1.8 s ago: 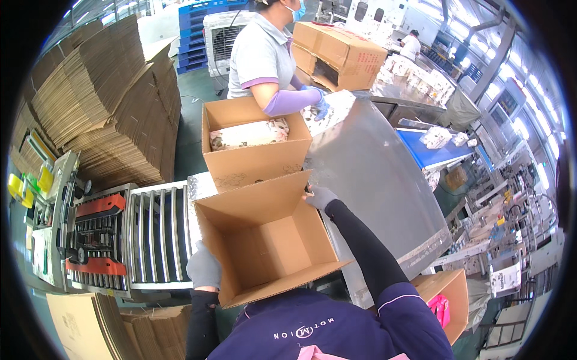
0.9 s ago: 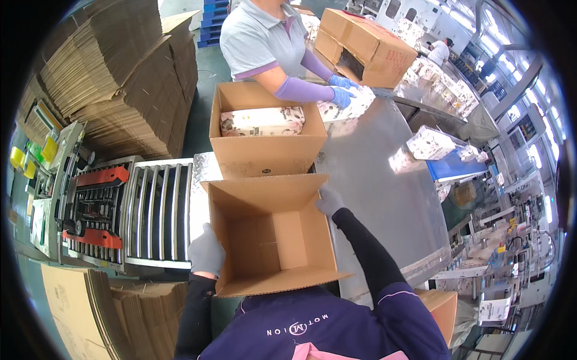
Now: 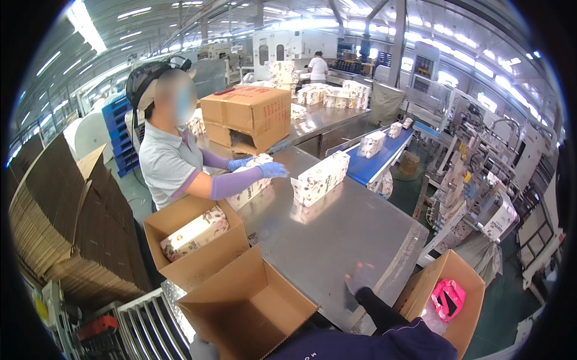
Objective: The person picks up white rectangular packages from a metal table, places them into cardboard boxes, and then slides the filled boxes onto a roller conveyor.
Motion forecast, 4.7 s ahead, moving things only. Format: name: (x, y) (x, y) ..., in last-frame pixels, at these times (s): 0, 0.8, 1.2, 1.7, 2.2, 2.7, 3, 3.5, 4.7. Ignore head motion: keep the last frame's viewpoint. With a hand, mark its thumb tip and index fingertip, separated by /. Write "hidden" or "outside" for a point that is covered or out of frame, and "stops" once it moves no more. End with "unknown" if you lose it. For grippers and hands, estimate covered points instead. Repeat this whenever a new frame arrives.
brown cardboard box with flaps: (245, 310) (244, 308) (243, 318) (234, 320) (234, 317) (239, 307) stops
white floral tissue package: (371, 144) (371, 144) (371, 144) (371, 144) (349, 174) (349, 184) (331, 187) (329, 204) (266, 314)
white floral tissue package: (395, 130) (395, 130) (395, 130) (395, 130) (395, 130) (395, 130) (395, 130) (333, 168) (287, 216)
left hand: (207, 340)/(205, 339) (204, 338)/(200, 341) (202, 345)/(195, 343) (196, 348)/(192, 352) (188, 350)/(174, 344) (209, 311)/(189, 294) (305, 260)/(302, 225) (314, 262)/(321, 232) (254, 342)/(243, 326)
right hand: (347, 276)/(359, 266) (372, 289)/(386, 282) (363, 286)/(378, 275) (339, 203)/(338, 187) (298, 188)/(307, 175) (341, 223)/(346, 205) (336, 251)/(332, 232) (306, 179)/(307, 170) (306, 232)/(297, 226)

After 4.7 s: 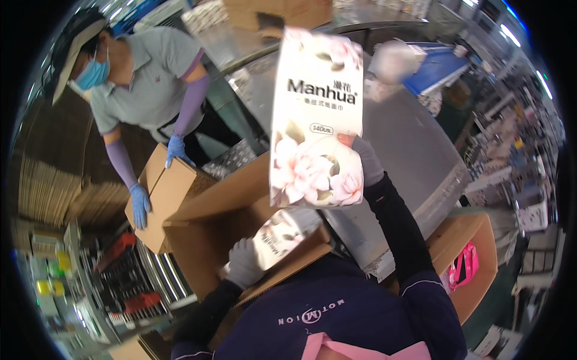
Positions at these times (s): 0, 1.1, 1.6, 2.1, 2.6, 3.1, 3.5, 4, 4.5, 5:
white floral tissue package: (275, 239) (278, 248) (277, 250) (293, 246) (293, 246) (293, 246) (293, 246) (293, 246) (293, 246) hidden
white floral tissue package: (317, 117) (261, 228) (267, 228) (279, 234) stops
white floral tissue package: (397, 61) (397, 61) (397, 61) (397, 61) (388, 100) (405, 179) (449, 189) (243, 214) (277, 217) (254, 212)
small clear plastic packet: hidden hidden hidden hidden hidden hidden hidden hidden (452, 260) (325, 197)
left hand: (261, 263)/(250, 244) (270, 274)/(255, 246) (263, 242)/(238, 230) (305, 226)/(293, 209) (307, 229)/(289, 230) (363, 196)/(378, 164) (357, 192)/(356, 156) (244, 224)/(236, 203) (260, 221)/(249, 197) (311, 201)/(316, 193)
right hand: (340, 139)/(329, 128) (292, 243)/(279, 217) (298, 230)/(301, 227) (349, 77)/(348, 59) (330, 112)/(342, 88) (381, 199)/(390, 177) (432, 271)/(435, 274) (416, 286)/(415, 289) (450, 276)/(448, 279) (337, 202)/(331, 200)

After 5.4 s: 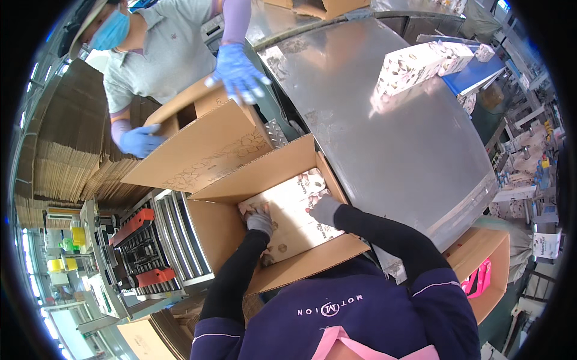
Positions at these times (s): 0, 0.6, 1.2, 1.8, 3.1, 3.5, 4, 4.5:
white floral tissue package: (410, 70) (404, 64) (388, 122) (393, 146) (299, 244) (314, 242) (299, 242) (300, 252)
white floral tissue package: (453, 58) (453, 58) (422, 62) (425, 118) (280, 210) stops
white floral tissue package: (484, 53) (484, 53) (484, 53) (484, 53) (484, 53) (406, 74) (408, 130) (253, 207)
left hand: (265, 216)/(261, 202) (315, 225)/(312, 214) (375, 151)/(380, 113) (373, 157)/(382, 130) (287, 234)/(274, 221) (278, 240)/(264, 222) (288, 225)/(275, 213) (307, 227)/(288, 209)
right hand: (312, 210)/(306, 206) (388, 58)/(383, 53) (407, 56)/(403, 45) (428, 129)/(439, 111) (355, 160)/(351, 141) (372, 61)/(379, 55) (417, 120)/(419, 121) (291, 206)/(270, 182)

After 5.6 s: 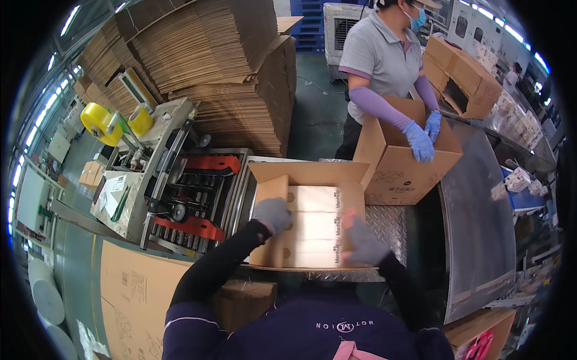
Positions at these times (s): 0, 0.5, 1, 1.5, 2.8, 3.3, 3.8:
brown cardboard box with flaps: (308, 218) (306, 213) (312, 221) (274, 190) (181, 206) stops
flattened cardboard box: (140, 301) (140, 301) (140, 301) (140, 301) (140, 301) (156, 340) (190, 353)
left hand: (291, 212)/(279, 212) (306, 198)/(292, 196) (277, 211)/(267, 197) (271, 169)/(264, 158) (286, 243)/(264, 226) (206, 280)/(198, 275) (277, 305)/(273, 307)
right hand: (343, 256)/(349, 219) (334, 226)/(340, 200) (361, 217)/(372, 206) (342, 213)/(353, 210) (329, 272)/(324, 268) (388, 282)/(390, 276) (358, 277)/(357, 279)

